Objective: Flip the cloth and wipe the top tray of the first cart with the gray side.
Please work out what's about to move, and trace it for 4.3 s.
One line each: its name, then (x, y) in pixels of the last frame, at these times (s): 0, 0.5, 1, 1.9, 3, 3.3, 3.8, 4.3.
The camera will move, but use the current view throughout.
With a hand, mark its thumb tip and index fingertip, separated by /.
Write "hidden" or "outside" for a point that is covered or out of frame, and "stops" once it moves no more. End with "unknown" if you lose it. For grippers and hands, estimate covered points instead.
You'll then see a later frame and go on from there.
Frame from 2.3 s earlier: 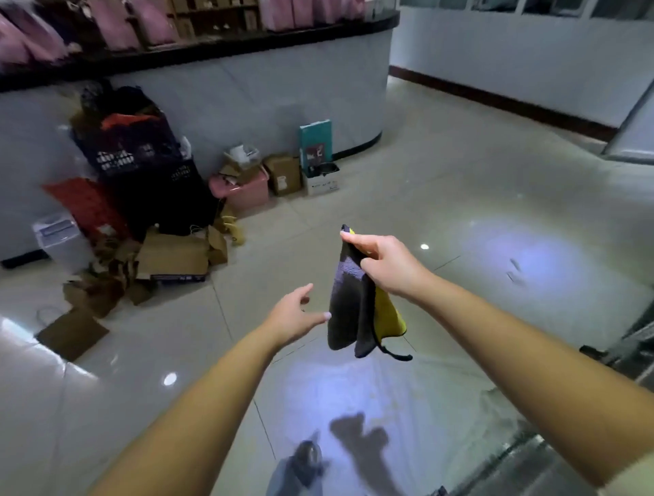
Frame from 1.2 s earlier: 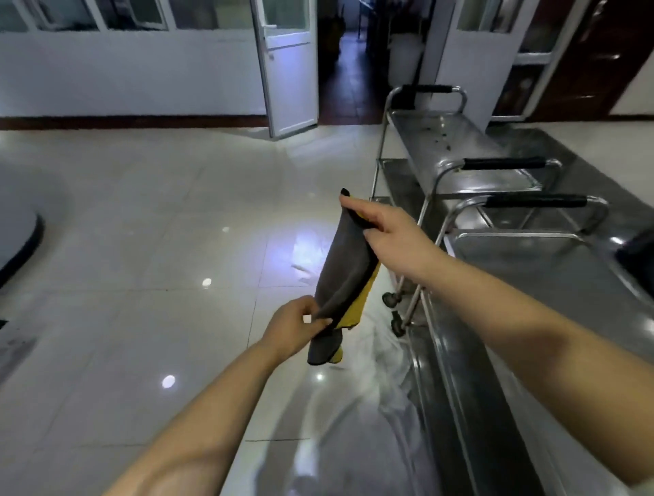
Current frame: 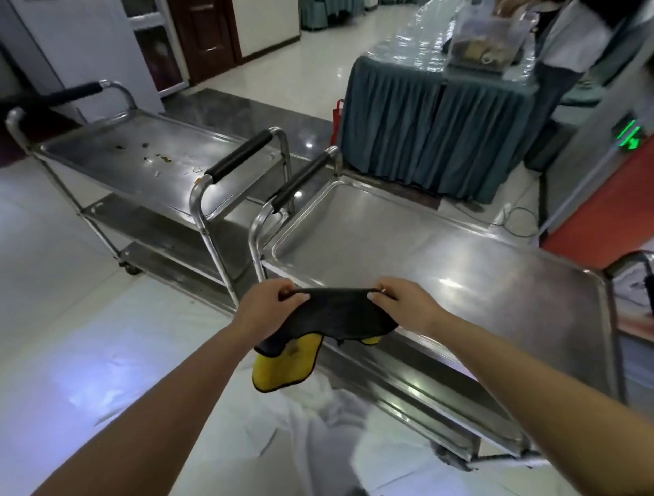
gray and yellow cleaning cloth: (322, 322) (392, 280) (401, 280) (397, 249) (395, 264) (419, 222) (387, 280) (383, 277)
left hand: (307, 292)/(298, 301) (382, 250)/(374, 249) (380, 265)/(377, 254) (358, 218)/(365, 213) (354, 236)/(352, 233) (361, 202)/(360, 194) (332, 270)/(325, 262) (341, 252)/(337, 249)
right hand: (369, 290)/(379, 306) (428, 268)/(427, 278) (440, 275)/(441, 270) (465, 247)/(453, 242) (470, 264)/(463, 264) (502, 243)/(497, 234) (446, 330)/(437, 323) (456, 299)/(455, 282)

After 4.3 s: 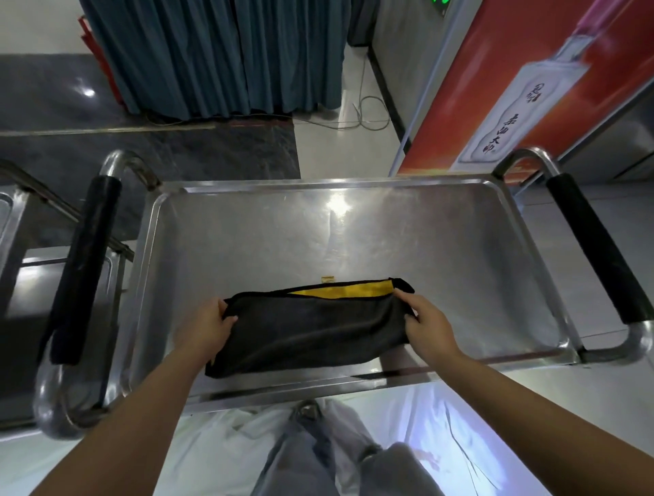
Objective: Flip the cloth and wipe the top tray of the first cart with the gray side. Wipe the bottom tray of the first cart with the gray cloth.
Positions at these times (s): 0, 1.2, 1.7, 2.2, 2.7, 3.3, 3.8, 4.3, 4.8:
gray and yellow cleaning cloth: (312, 327) (352, 317) (364, 314) (369, 317) (399, 311) (407, 333) (326, 457) outside (307, 417)
left hand: (234, 315)/(226, 317) (330, 305)/(325, 289) (397, 309)/(372, 294) (345, 329)/(331, 323) (412, 318)/(404, 316) (401, 346)/(387, 330) (312, 482)/(295, 452) outside (300, 427)/(294, 406)
right hand: (410, 314)/(396, 289) (399, 345)/(398, 298) (424, 329)/(415, 298) (404, 346)/(387, 318) (438, 320)/(425, 292) (415, 327)/(407, 303) (333, 449)/(329, 416) outside/(300, 481) (305, 412)/(308, 390)

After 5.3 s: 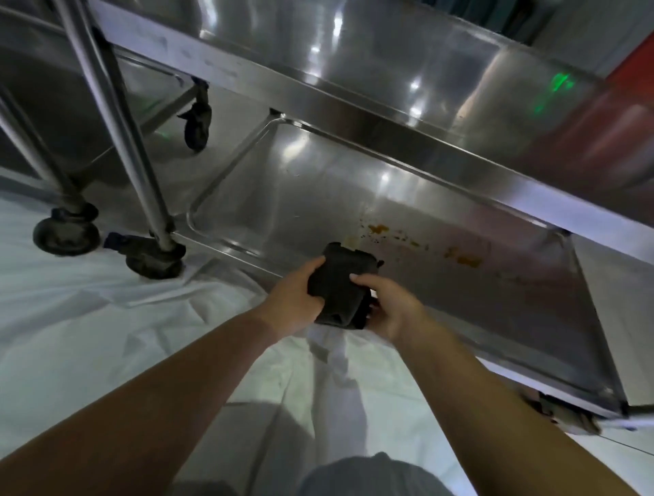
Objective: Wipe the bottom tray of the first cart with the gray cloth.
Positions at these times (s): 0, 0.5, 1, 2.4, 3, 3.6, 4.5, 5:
gray and yellow cleaning cloth: (342, 285) (464, 281) (405, 274) (338, 185) (292, 196) (335, 212) (374, 228) (493, 284)
left hand: (321, 298)/(333, 253) (334, 289)/(322, 258) (306, 258)/(279, 215) (265, 231)/(248, 202) (250, 228)/(236, 204) (265, 236)/(256, 211) (345, 262)/(327, 236) (402, 273)/(378, 246)
right hand: (347, 280)/(350, 281) (462, 288)/(465, 270) (392, 288)/(398, 260) (322, 188)/(329, 177) (294, 213)/(288, 193) (335, 237)/(329, 211) (369, 246)/(365, 222) (474, 290)/(488, 272)

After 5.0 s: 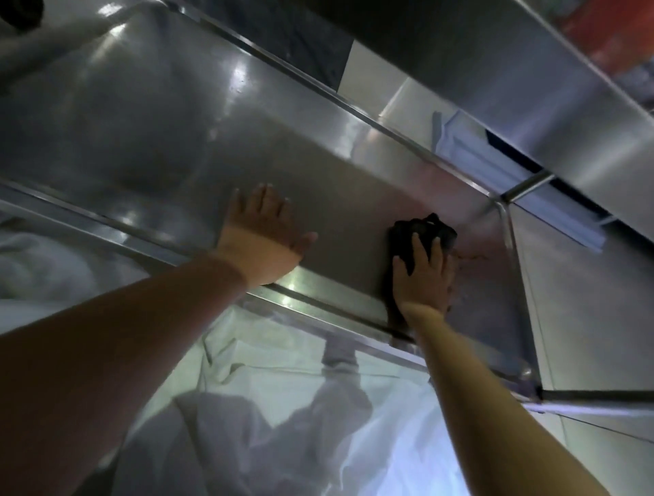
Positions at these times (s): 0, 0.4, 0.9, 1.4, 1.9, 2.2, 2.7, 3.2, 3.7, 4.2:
gray and yellow cleaning cloth: (420, 251) (364, 228) (470, 246) (472, 299) (412, 295) (363, 272) (349, 191) (295, 169) (158, 158) (257, 248)
left hand: (308, 232)/(282, 195) (322, 251)/(305, 210) (326, 252)/(311, 211) (324, 255)/(301, 223) (324, 256)/(304, 221) (239, 230)/(229, 200) (166, 212)/(164, 181) (28, 169)/(65, 134) (47, 164)/(71, 122) (115, 208)/(109, 160)
right hand: (398, 257)/(416, 235) (369, 255)/(362, 224) (454, 252)/(467, 236) (470, 318)/(475, 288) (398, 322)/(404, 286) (366, 311)/(360, 270) (328, 194)/(344, 175) (290, 191)/(298, 160) (169, 216)/(148, 160) (272, 299)/(253, 253)

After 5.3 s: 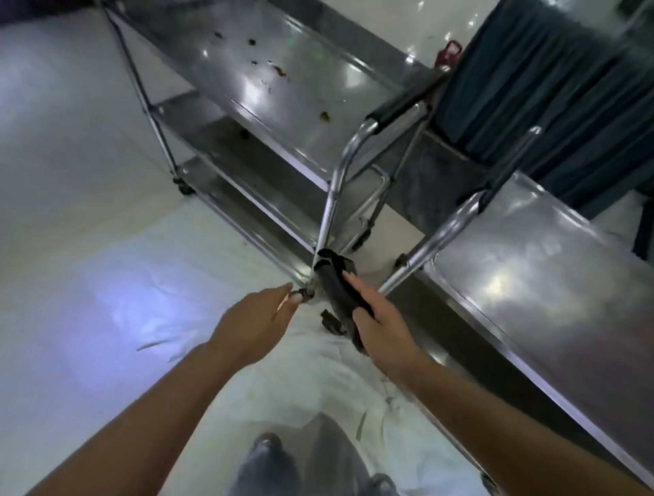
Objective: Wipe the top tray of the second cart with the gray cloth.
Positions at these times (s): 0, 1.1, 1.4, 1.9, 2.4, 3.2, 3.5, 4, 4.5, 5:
gray and yellow cleaning cloth: (342, 295) (319, 125) (318, 131) (329, 113) (328, 104) (323, 66) (298, 86) (299, 67) (286, 63) (275, 62)
left hand: (297, 295)/(294, 279) (226, 106)/(220, 100) (255, 99)/(244, 90) (270, 91)/(241, 73) (271, 86)/(244, 68) (272, 90)/(246, 66) (271, 88)/(246, 64) (221, 52)/(209, 34) (204, 36)/(194, 25) (204, 39)/(194, 26)
right hand: (355, 309)/(341, 272) (311, 137)/(309, 121) (304, 149)/(318, 127) (309, 120)/(329, 107) (312, 115)/(322, 100) (310, 66)/(310, 63) (284, 91)/(285, 86) (283, 66)/(296, 67) (271, 64)/(286, 62) (260, 68)/(271, 64)

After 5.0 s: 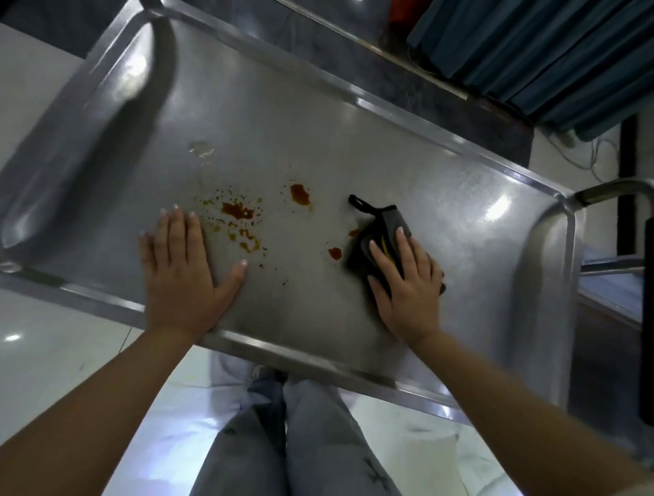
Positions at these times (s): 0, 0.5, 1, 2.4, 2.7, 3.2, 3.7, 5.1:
gray and yellow cleaning cloth: (388, 248) (368, 136) (363, 224) (266, 170) (258, 182) (244, 71) (237, 184) (166, 102)
left hand: (243, 260)/(189, 216) (239, 251)/(180, 214) (240, 259)/(194, 219) (149, 207)/(105, 169) (149, 209)/(106, 171) (145, 204)/(104, 166) (133, 200)/(106, 171) (102, 203)/(93, 153)
right hand: (372, 274)/(375, 245) (376, 121)/(367, 131) (353, 234)/(357, 212) (255, 196)/(252, 172) (254, 206)/(241, 184) (238, 50)/(238, 55) (221, 195)/(231, 180) (135, 126)/(142, 85)

